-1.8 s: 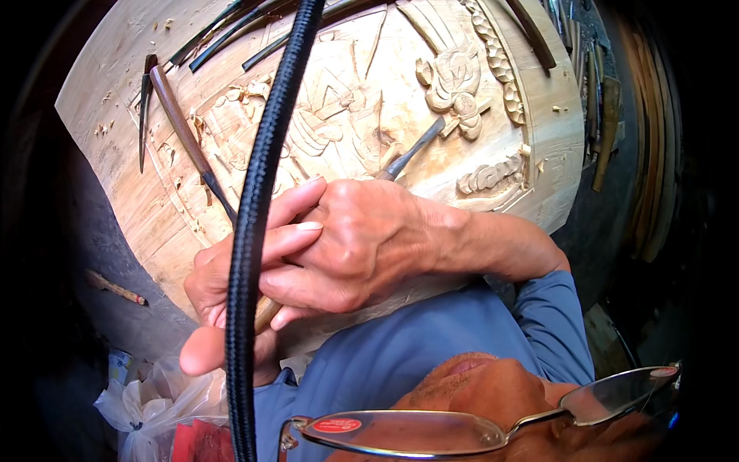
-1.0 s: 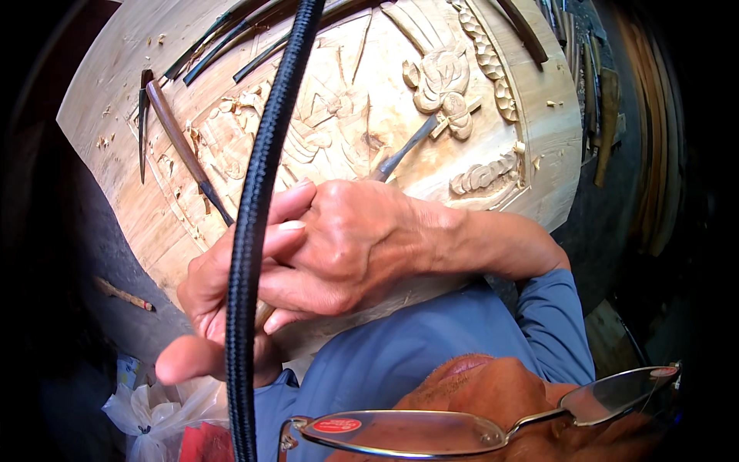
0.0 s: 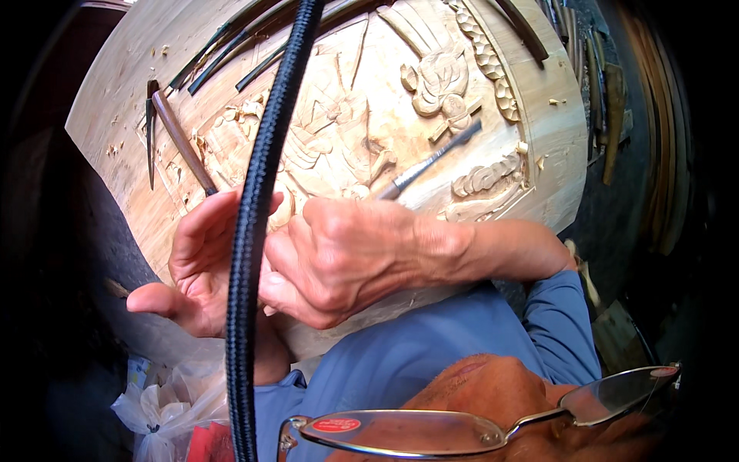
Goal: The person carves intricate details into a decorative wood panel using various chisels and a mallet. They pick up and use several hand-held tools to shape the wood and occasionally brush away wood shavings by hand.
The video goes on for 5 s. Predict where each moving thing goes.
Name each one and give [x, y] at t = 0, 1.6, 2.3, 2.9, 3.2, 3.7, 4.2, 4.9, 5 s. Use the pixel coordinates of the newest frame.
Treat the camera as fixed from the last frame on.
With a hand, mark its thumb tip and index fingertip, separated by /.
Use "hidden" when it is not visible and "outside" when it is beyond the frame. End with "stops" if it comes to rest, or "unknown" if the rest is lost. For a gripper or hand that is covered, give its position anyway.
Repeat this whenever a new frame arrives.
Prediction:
flat chisel with light wooden handle: [386, 195] [381, 181] [379, 264] [399, 233] [465, 158] [483, 28] outside [471, 1] [471, 1]
left hand: [128, 317]/[216, 201] [258, 413]/[309, 199] [147, 273]/[215, 198] [244, 214]/[263, 188] [242, 200]/[254, 178] [449, 245]/[449, 235] [448, 250]/[446, 243] [449, 249]/[442, 244] [450, 255]/[442, 251]
right hand: [298, 265]/[307, 251] [292, 304]/[309, 261] [323, 314]/[328, 301] [328, 271]/[316, 254] [362, 158]/[395, 136] [461, 19]/[479, 24] outside [355, 23]/[357, 15] [350, 42]/[353, 33]

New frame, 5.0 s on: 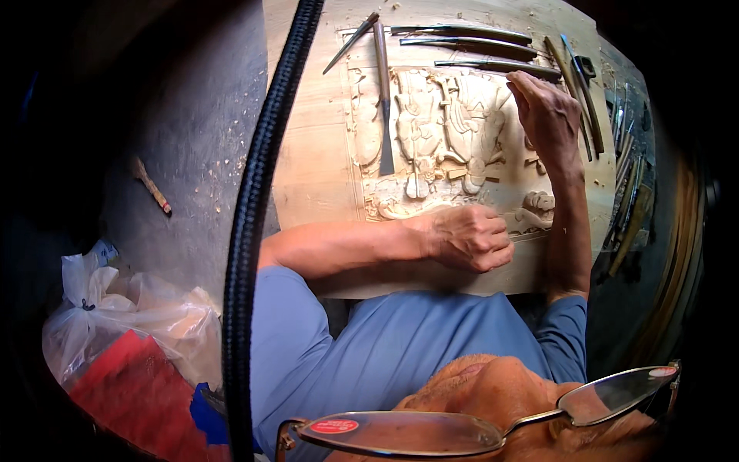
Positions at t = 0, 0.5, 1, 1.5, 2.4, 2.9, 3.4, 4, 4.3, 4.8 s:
narrow chisel with brown wooden handle: hidden hidden [625, 182] [618, 181] [661, 195] [618, 145] [612, 152] [606, 151] [606, 150] [612, 158]
left hand: [504, 251]/[502, 243] [500, 253]/[508, 246] [495, 248]/[506, 241] [493, 241]/[506, 237] [526, 258]/[543, 247] [538, 235]/[567, 202] [538, 248]/[581, 185] [537, 225]/[559, 197] [536, 229]/[559, 199] [539, 244]/[570, 196]
right hand: [514, 84]/[517, 81] [612, 159]/[616, 151] [621, 189]/[621, 190] [606, 179]/[607, 184] [677, 199]/[672, 176] [662, 133]/[624, 144] [657, 139]/[623, 154] [650, 133]/[620, 159] [646, 129]/[617, 155] [655, 157]/[615, 157]

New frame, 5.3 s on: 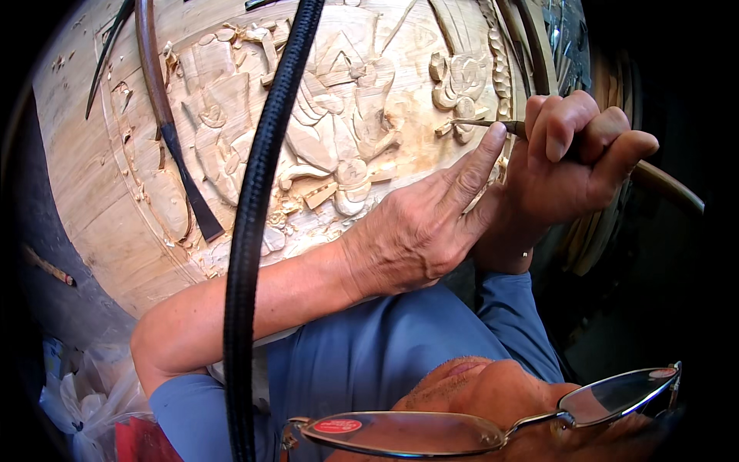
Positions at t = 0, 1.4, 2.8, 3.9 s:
narrow chisel with brown wooden handle: [583, 144] [581, 150] [594, 134] [585, 121]
left hand: [460, 234]/[498, 186] [460, 229]/[494, 183] [460, 253]/[511, 173] [459, 249]/[503, 173]
right hand: [653, 159]/[592, 157] [657, 170]/[589, 155] [677, 206]/[624, 149] [672, 174]/[605, 141]

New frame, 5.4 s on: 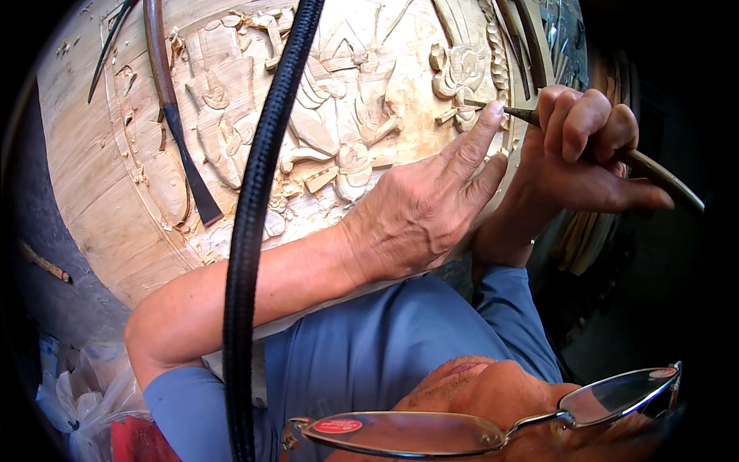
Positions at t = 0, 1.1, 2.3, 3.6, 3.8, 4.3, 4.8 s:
narrow chisel with brown wooden handle: [587, 137] [578, 154] [580, 144] [583, 149] [591, 146] [583, 135] [575, 132]
left hand: [459, 213]/[504, 161] [465, 208]/[479, 187] [457, 210]/[492, 161] [470, 225]/[505, 199] [469, 216]/[509, 189] [460, 196]/[490, 162] [456, 194]/[485, 158]
right hand: [664, 218]/[604, 158] [633, 233]/[566, 153] [653, 201]/[587, 160] [677, 191]/[625, 169] [671, 217]/[620, 167] [671, 192]/[596, 160] [662, 185]/[586, 152]

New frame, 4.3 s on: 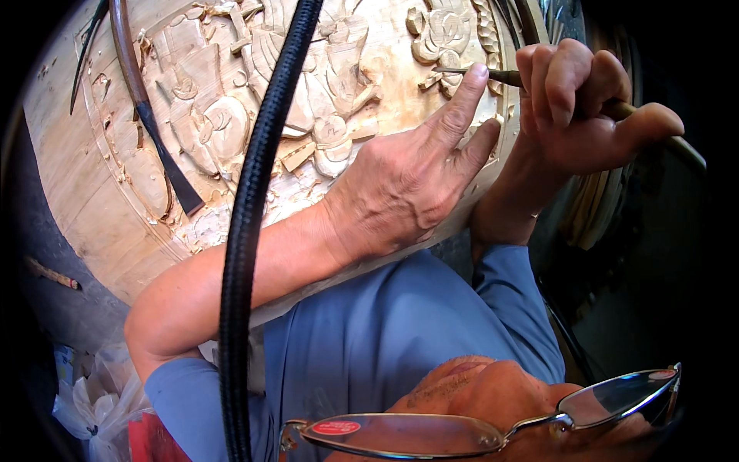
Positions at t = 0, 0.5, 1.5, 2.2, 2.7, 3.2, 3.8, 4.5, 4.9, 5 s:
narrow chisel with brown wooden handle: [577, 95] [569, 92] [617, 131] [588, 89] [578, 65] [581, 75] [572, 93] [601, 37] [296, 172] [303, 174]
left hand: [449, 166]/[479, 128] [444, 164]/[473, 125] [456, 188]/[502, 129] [455, 184]/[463, 151] [455, 171]/[451, 157] [453, 171]/[446, 158] [449, 178]/[441, 158] [446, 184]/[464, 144] [370, 276]/[330, 151] [350, 277]/[321, 161]
right hand: [679, 160]/[594, 122] [668, 151]/[582, 114] [677, 230]/[609, 133] [684, 179]/[632, 83] [675, 137]/[616, 62] [674, 149]/[609, 84] [646, 158]/[585, 82] [603, 44]/[564, 2] [256, 222]/[256, 186] [265, 232]/[264, 199]

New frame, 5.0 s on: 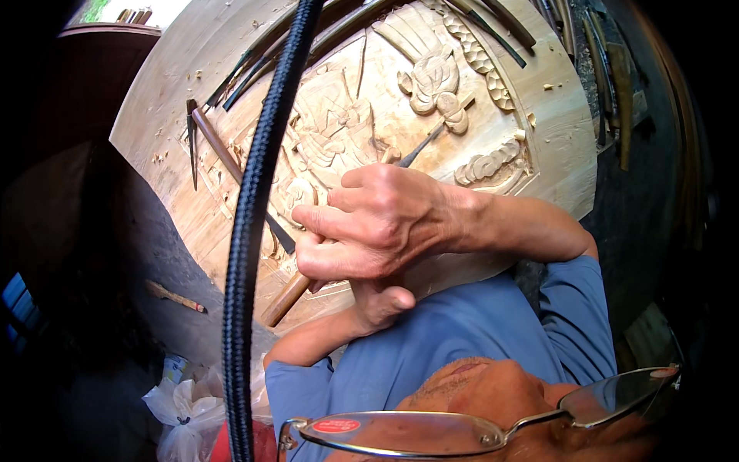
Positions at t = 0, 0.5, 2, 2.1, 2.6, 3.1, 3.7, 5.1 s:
narrow chisel with brown wooden handle: [350, 222] [361, 218] [355, 206] [350, 192] [355, 217] [354, 209] [360, 209] [359, 204]
left hand: [389, 291]/[385, 208] [361, 277]/[387, 220] [366, 255]/[370, 208] [348, 246]/[348, 196] [358, 256]/[337, 198] [355, 267]/[333, 207] [353, 267]/[335, 204] unknown
right hand: [331, 261]/[322, 240] [336, 279]/[356, 240] [325, 257]/[348, 214] [314, 242]/[337, 202] [329, 266]/[343, 234] [328, 267]/[339, 229] [332, 275]/[347, 228] [332, 267]/[349, 216]

